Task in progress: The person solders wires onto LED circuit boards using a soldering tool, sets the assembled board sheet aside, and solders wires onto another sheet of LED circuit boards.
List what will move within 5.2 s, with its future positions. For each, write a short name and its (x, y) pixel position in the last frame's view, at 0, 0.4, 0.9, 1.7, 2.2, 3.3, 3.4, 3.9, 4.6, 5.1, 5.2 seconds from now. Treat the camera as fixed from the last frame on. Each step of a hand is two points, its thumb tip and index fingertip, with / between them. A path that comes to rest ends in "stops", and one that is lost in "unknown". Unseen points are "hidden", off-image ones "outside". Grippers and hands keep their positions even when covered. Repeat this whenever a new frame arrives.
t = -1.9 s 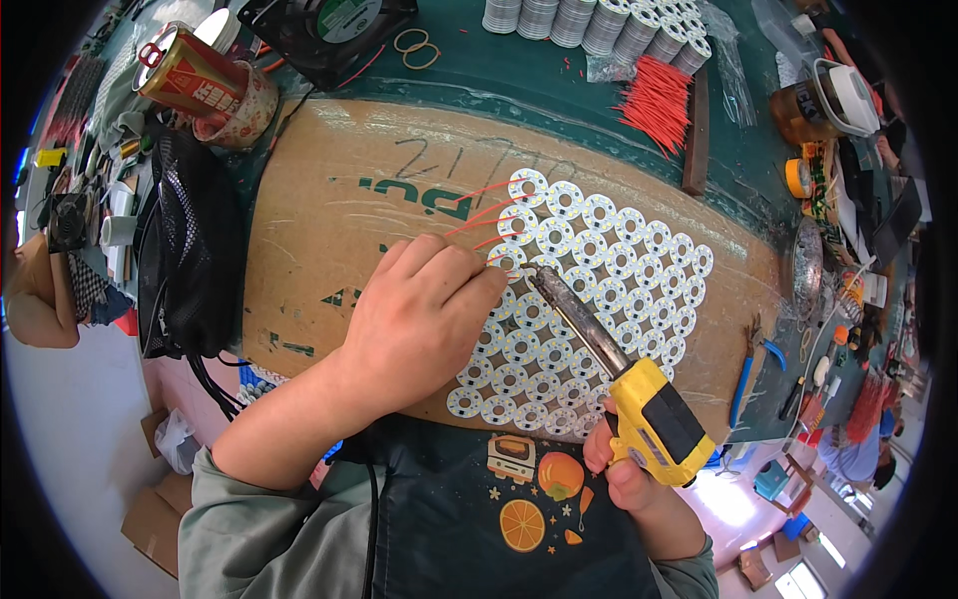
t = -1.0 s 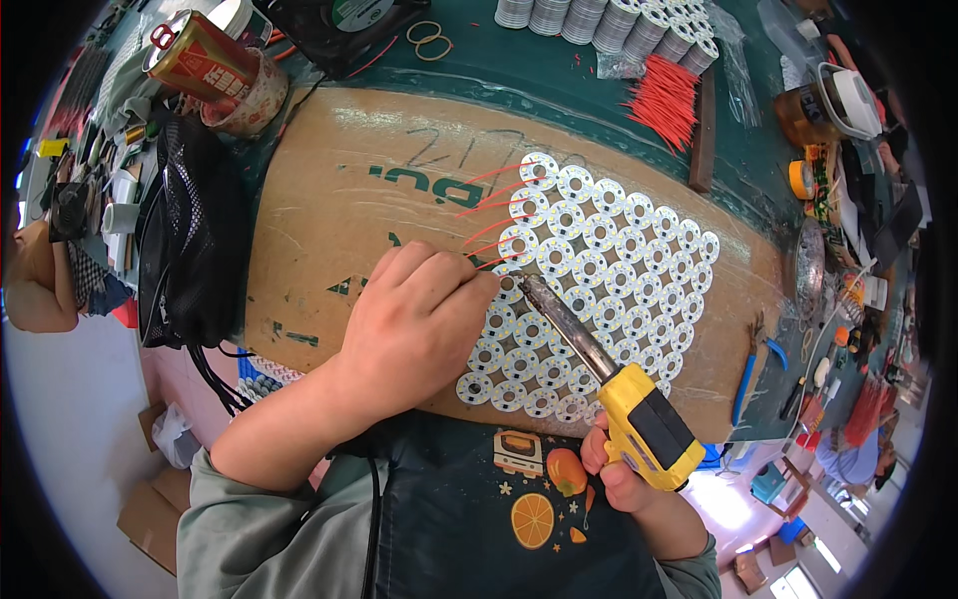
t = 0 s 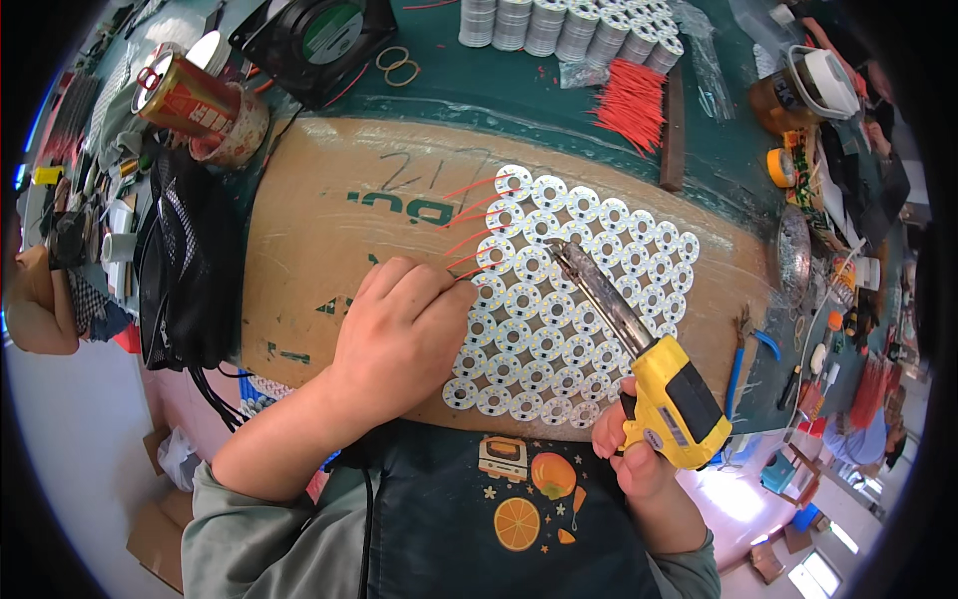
yellow soldering gun: (662, 371) (709, 344) (725, 352) (727, 348) (731, 349) (643, 398) (627, 401) (626, 396) (607, 401) (622, 401) (621, 400)
small bunch of red wires: hidden hidden hidden (590, 133) hidden (515, 295) (513, 297) (512, 301) (504, 299) (511, 300) (512, 300)
left hand: (452, 307)/(471, 291) (494, 255)/(507, 239) (601, 123)/(599, 117) (575, 120)/(572, 115) (501, 82)/(495, 81) (467, 317)/(497, 282) (462, 320)/(496, 288) stops
right hand: (628, 458)/(615, 374) (675, 423)/(665, 350) (687, 425)/(683, 352) (688, 422)/(680, 348) (696, 420)/(685, 350) (610, 466)/(611, 444) (592, 469)/(599, 451) (592, 466)/(597, 452) (575, 468)/(585, 459) (588, 471)/(592, 451) (588, 470)/(592, 448)

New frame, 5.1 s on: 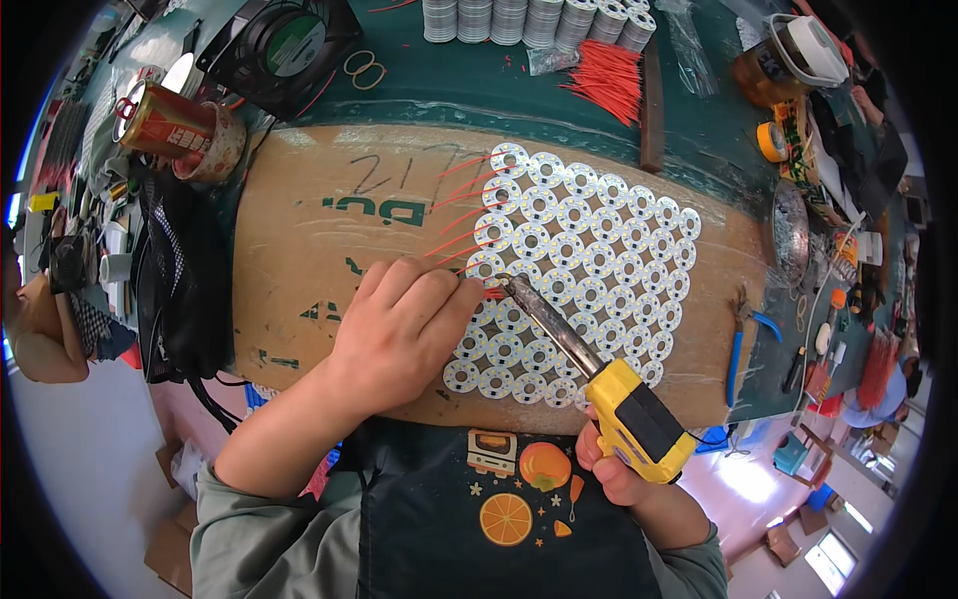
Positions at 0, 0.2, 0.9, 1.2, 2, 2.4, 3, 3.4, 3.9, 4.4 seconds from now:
yellow soldering gun: (617, 391) (615, 390) (628, 388) (636, 397) (614, 402) (617, 398) (624, 418) (622, 414) (624, 414) (630, 426)
small bunch of red wires: (493, 294) (493, 294) (493, 292) (486, 300) (474, 314) (476, 314) (481, 329) (478, 325) (478, 325) (469, 343)
left hand: (443, 315)/(474, 284) (442, 317)/(474, 285) (442, 317)/(473, 286) (440, 321)/(471, 288) (433, 336)/(459, 310) (434, 334)/(459, 309) (442, 354)/(467, 327) (441, 347)/(468, 323) (442, 348)/(467, 322) (428, 363)/(450, 341)
right hand: (584, 464)/(588, 444) (584, 464)/(588, 440) (593, 476)/(586, 409) (610, 485)/(595, 405) (579, 471)/(587, 462) (583, 482)/(582, 427) (591, 482)/(594, 469) (583, 477)/(592, 472) (589, 475)/(594, 464) (596, 485)/(600, 472)

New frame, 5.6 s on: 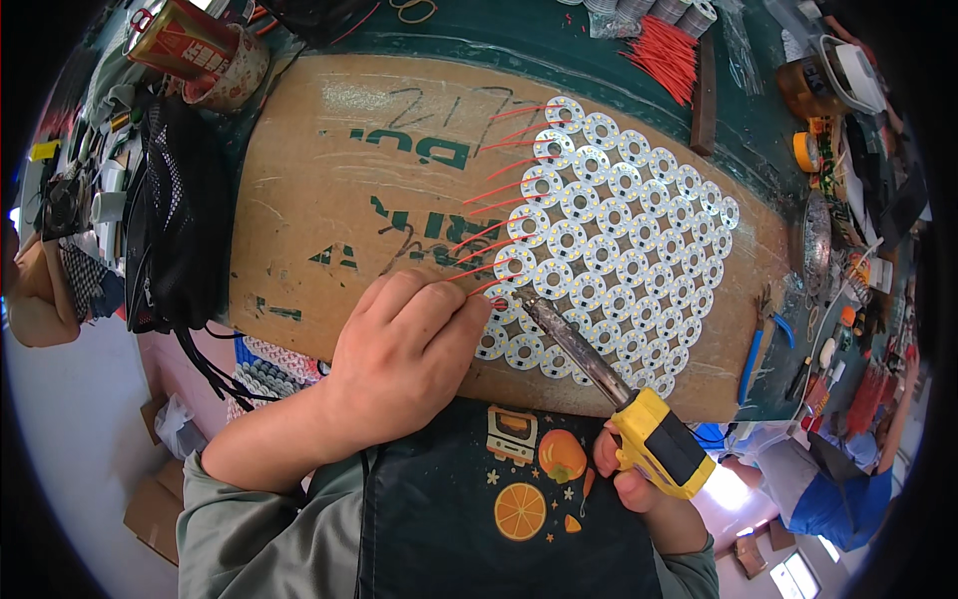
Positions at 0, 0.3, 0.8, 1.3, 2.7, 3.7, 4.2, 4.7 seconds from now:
yellow soldering gun: (644, 419) (647, 429) (638, 424) (648, 431) (639, 439) (736, 310) (724, 292) (742, 307)
small bunch of red wires: (498, 304) (504, 322) (501, 317) (502, 318) (480, 332) hidden hidden hidden
left hand: (450, 330)/(482, 303) (454, 346)/(486, 323) (457, 345)/(489, 320) (455, 347)/(489, 321) (437, 363)/(472, 337) (578, 106)/(600, 81) (618, 52)/(624, 46) (634, 45)/(630, 41)
right hand: (599, 474)/(608, 472) (603, 483)/(613, 477) (597, 482)/(607, 476) (609, 488)/(613, 477) (600, 493)/(593, 474) (699, 388)/(688, 312) (691, 361)/(688, 301) (706, 372)/(700, 305)

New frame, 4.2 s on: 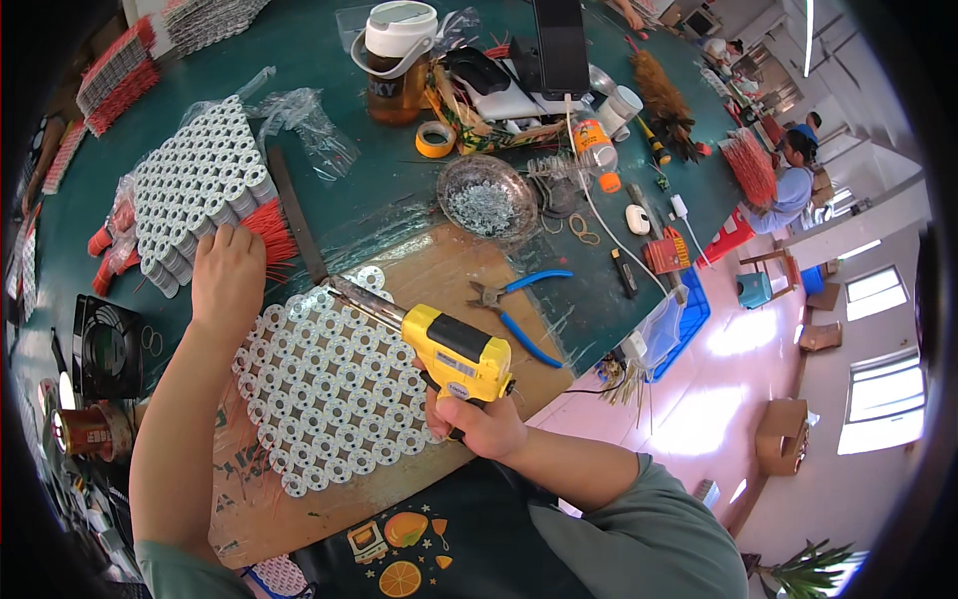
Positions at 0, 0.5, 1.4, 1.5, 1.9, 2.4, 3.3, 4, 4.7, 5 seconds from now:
yellow soldering gun: (430, 332) (450, 327) (457, 320) (455, 315) (464, 328) (445, 475) (475, 460) (476, 458) (493, 457) (488, 458)
small bunch of red wires: hidden hidden hidden hidden (242, 359) (313, 496) (317, 494) (318, 496) (326, 479) (328, 480)
left hand: (252, 258)/(252, 248) (257, 240)/(255, 238) (182, 291)/(180, 291) (191, 298)/(189, 299) (222, 371)/(223, 353) (308, 523)/(296, 495) (314, 521)/(301, 496) (310, 520)/(296, 497) (319, 506)/(311, 481) (320, 506)/(312, 481)
right hand: (437, 405)/(418, 361) (451, 403)/(429, 354) (464, 398)/(434, 353) (466, 393)/(437, 349) (476, 410)/(445, 356) (468, 532)/(444, 500) (487, 518)/(507, 501) (479, 519)/(485, 499) (498, 515)/(512, 497) (493, 515)/(508, 498)

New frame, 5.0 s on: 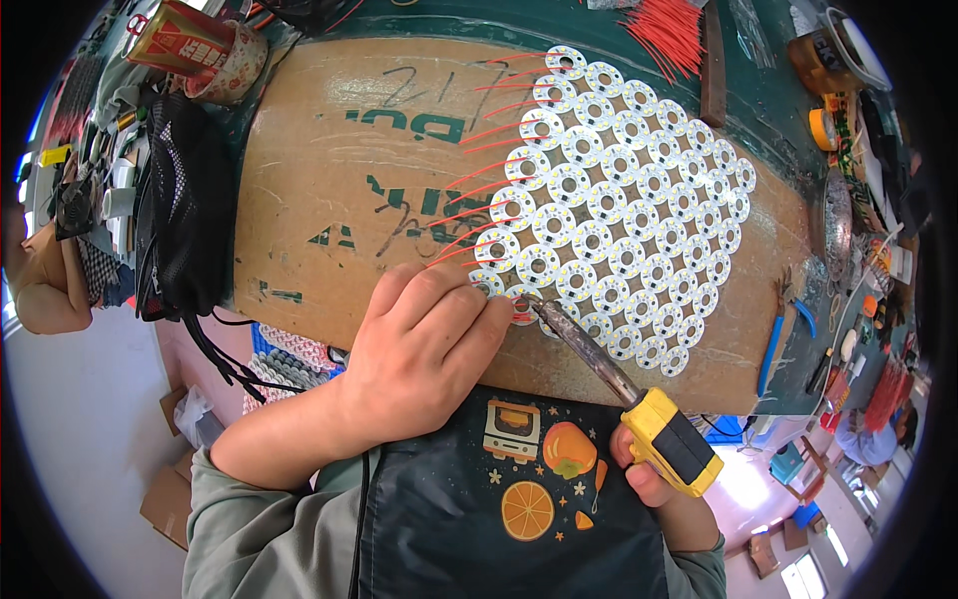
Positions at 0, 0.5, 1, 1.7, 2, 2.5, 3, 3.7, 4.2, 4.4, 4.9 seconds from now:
yellow soldering gun: (651, 416) (660, 430) (657, 429) (680, 404) (667, 396) (662, 392) (675, 400) (667, 410) (672, 410) (691, 413) (674, 381)
small bunch of red wires: (521, 316) (525, 329) (524, 330) (527, 278) (535, 279) (534, 275) (531, 277) (542, 292) (542, 294) (543, 295) (530, 256)
left hand: (469, 332)/(506, 303) (475, 348)/(508, 318) (475, 349)/(507, 318) (481, 311)/(510, 269) (486, 303)/(521, 268) (483, 298)/(520, 268) (482, 295)/(517, 268) (491, 309)/(527, 287) (493, 307)/(527, 287) (491, 310)/(527, 287) (492, 274)/(521, 253)
right hand: (611, 472)/(623, 463) (617, 484)/(625, 469) (617, 484)/(623, 468) (638, 464)/(638, 447) (625, 460)/(630, 446) (616, 456)/(622, 447) (633, 459)/(637, 448) (623, 464)/(633, 459) (626, 469)/(633, 458) (647, 476)/(646, 446) (627, 471)/(628, 436)

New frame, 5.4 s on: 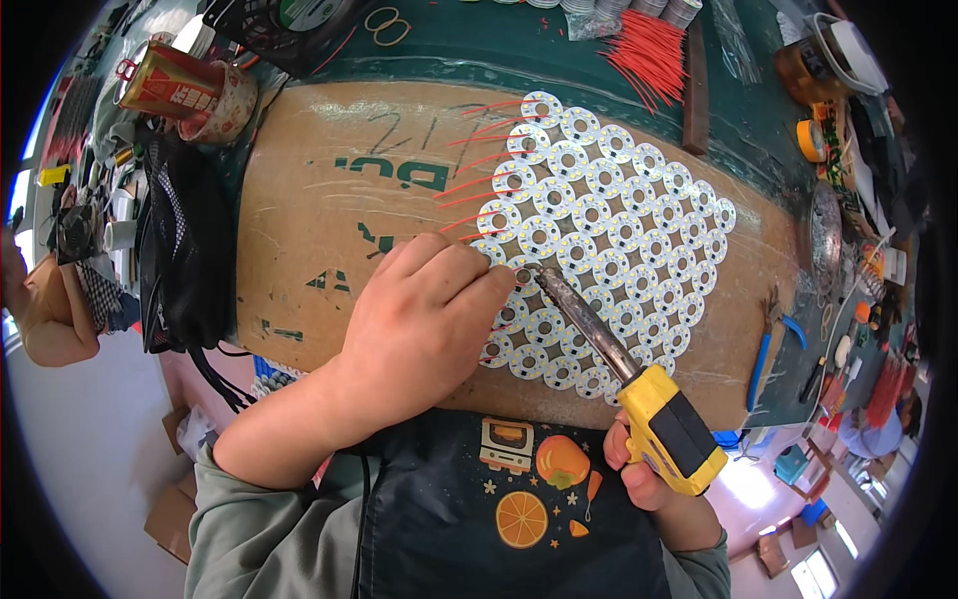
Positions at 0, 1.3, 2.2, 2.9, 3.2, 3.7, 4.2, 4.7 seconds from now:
yellow soldering gun: (651, 397) (655, 410) (748, 367) (747, 343) (744, 341) (743, 341) (746, 340) (752, 340)
left hand: (471, 300)/(508, 277) (480, 321)/(517, 294) (505, 251)/(532, 227) (620, 77)/(614, 71) (635, 52)/(628, 48) (638, 54)/(636, 47) (646, 39)/(636, 35) (518, 47)/(511, 46)
right hand: (610, 469)/(615, 455) (620, 478)/(624, 464) (704, 451)/(699, 359) (710, 426)/(704, 341) (706, 426)/(700, 340) (706, 424)/(698, 337) (707, 422)/(700, 338) (714, 423)/(707, 338)

